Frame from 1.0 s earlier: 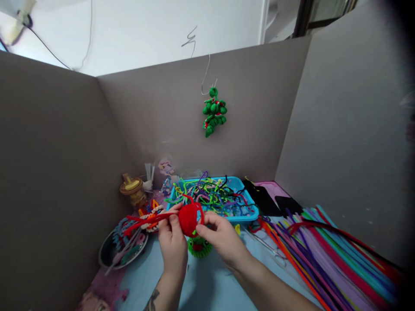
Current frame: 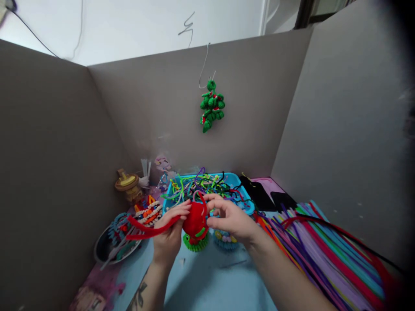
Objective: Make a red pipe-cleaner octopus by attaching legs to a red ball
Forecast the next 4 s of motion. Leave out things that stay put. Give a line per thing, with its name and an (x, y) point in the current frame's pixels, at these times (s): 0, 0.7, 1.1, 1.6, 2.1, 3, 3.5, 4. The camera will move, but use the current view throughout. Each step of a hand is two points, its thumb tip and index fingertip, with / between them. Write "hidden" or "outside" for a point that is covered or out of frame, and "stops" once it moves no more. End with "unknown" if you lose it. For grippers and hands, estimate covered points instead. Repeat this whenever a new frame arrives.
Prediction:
red pipe-cleaner octopus body: (195, 219) (189, 231) (184, 221) (191, 203) (194, 202) (188, 204) (189, 203) (193, 201)
left hand: (183, 214)/(189, 215) (186, 211)/(190, 213) (174, 203)/(174, 199) (196, 212)/(197, 213) (200, 215)/(200, 212) (191, 208)/(187, 207) (186, 206)/(183, 203) (187, 211)/(185, 204)
right hand: (204, 223)/(204, 216) (202, 227)/(200, 230) (197, 224)/(195, 231) (200, 216)/(196, 219) (205, 213)/(202, 217) (202, 213)/(199, 217) (203, 210)/(202, 216) (203, 206)/(204, 204)

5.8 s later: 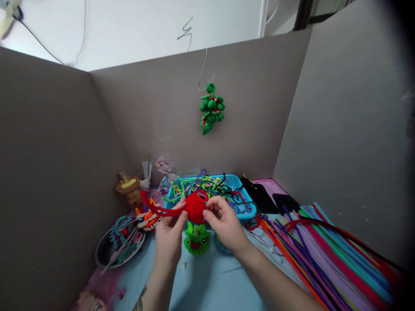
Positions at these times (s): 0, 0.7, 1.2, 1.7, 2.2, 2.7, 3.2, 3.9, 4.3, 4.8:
red pipe-cleaner octopus body: (196, 207) (198, 207) (201, 210) (196, 211) (201, 218) (196, 213) (196, 211) (200, 201) (197, 205) (196, 216)
left hand: (187, 210)/(186, 204) (186, 218)/(187, 214) (189, 221)/(190, 219) (184, 211)/(183, 208) (195, 213)/(192, 217) (186, 210)/(188, 208) (184, 212)/(184, 209) (188, 211)/(182, 209) (184, 219)/(188, 208) (187, 223)/(190, 222)
right hand: (204, 212)/(207, 209) (207, 211)/(211, 205) (208, 218)/(211, 203) (204, 212)/(198, 214) (205, 218)/(202, 221) (198, 216)/(199, 217) (201, 216)/(200, 216) (208, 205)/(206, 209) (203, 220)/(200, 223) (207, 223)/(207, 230)

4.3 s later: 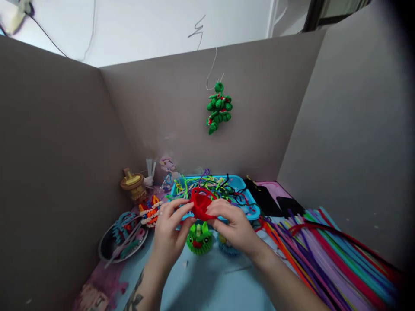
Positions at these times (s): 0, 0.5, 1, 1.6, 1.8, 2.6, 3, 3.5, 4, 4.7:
red pipe-cleaner octopus body: (202, 204) (202, 215) (206, 207) (202, 207) (201, 207) (202, 205) (202, 208) (201, 217) (203, 214) (204, 209)
left hand: (189, 217)/(193, 206) (192, 221)/(196, 220) (201, 220)/(205, 215) (199, 216)/(201, 218) (197, 215)/(199, 215) (196, 220)/(202, 213) (200, 213)/(201, 214) (202, 220)/(203, 209) (202, 222)/(200, 213) (203, 224)/(202, 231)
right hand: (208, 219)/(206, 222) (212, 222)/(213, 229) (214, 219)/(214, 228) (210, 217)/(209, 218) (210, 217)/(206, 214) (219, 217)/(205, 216) (206, 216)/(203, 201) (208, 220)/(206, 209) (213, 213)/(212, 208) (214, 209)/(211, 204)

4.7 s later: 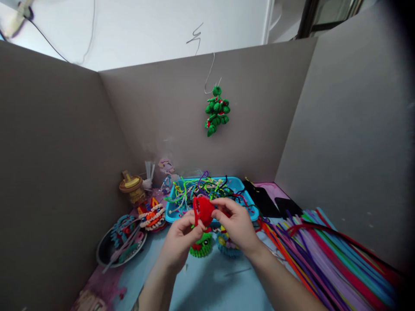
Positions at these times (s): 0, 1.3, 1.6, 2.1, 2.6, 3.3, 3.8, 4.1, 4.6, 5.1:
red pipe-cleaner octopus body: (203, 211) (197, 209) (198, 208) (195, 208) (194, 203) (198, 206) (199, 207) (196, 203) (190, 206) (192, 211)
left hand: (202, 226)/(202, 233) (197, 217)/(197, 210) (195, 214)/(192, 209) (192, 215)/(193, 210) (197, 214)/(191, 207) (203, 218)/(194, 215) (203, 221)/(195, 217) (198, 215)/(189, 207) (186, 211)/(186, 206) (182, 214)/(184, 207)
right hand: (213, 211)/(210, 206) (205, 232)/(194, 236) (211, 215)/(209, 219) (204, 217)/(204, 210) (209, 216)/(210, 208) (208, 216)/(204, 221) (210, 217)/(208, 224) (207, 214)/(206, 218) (206, 219)/(202, 220) (207, 210)/(207, 216)

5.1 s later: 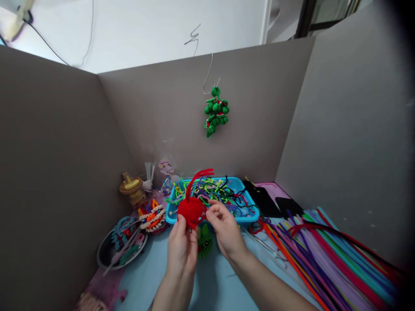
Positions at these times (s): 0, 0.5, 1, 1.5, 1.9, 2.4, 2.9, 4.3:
red pipe-cleaner octopus body: (192, 212) (189, 213) (198, 207) (207, 214) (199, 210) (201, 214) (196, 213) (198, 219)
left hand: (183, 214)/(184, 208) (181, 213)/(183, 208) (190, 214)/(194, 206) (196, 215)/(194, 210) (188, 214)/(188, 213) (189, 214)/(190, 213) (183, 212)/(184, 211) (183, 218)/(185, 220)
right hand: (207, 211)/(208, 216) (201, 231)/(200, 220) (207, 211)/(211, 216) (215, 205)/(218, 207) (209, 218)/(211, 206) (209, 221)/(213, 212) (213, 211)/(213, 210) (208, 223)/(212, 210)

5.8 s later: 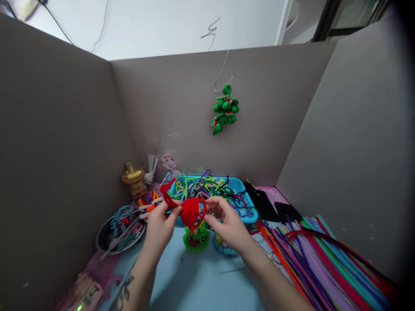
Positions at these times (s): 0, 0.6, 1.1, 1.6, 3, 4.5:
red pipe-cleaner octopus body: (193, 213) (200, 208) (199, 212) (198, 230) (196, 234) (201, 234)
left hand: (180, 207)/(182, 205) (184, 219)/(188, 220) (181, 205)/(184, 193) (194, 222)/(198, 222) (195, 220)/(192, 229) (198, 224)/(201, 227)
right hand: (206, 217)/(206, 204) (211, 209)/(213, 200) (211, 216)/(214, 211) (204, 220)/(201, 215) (206, 224)/(202, 224) (210, 221)/(209, 225)

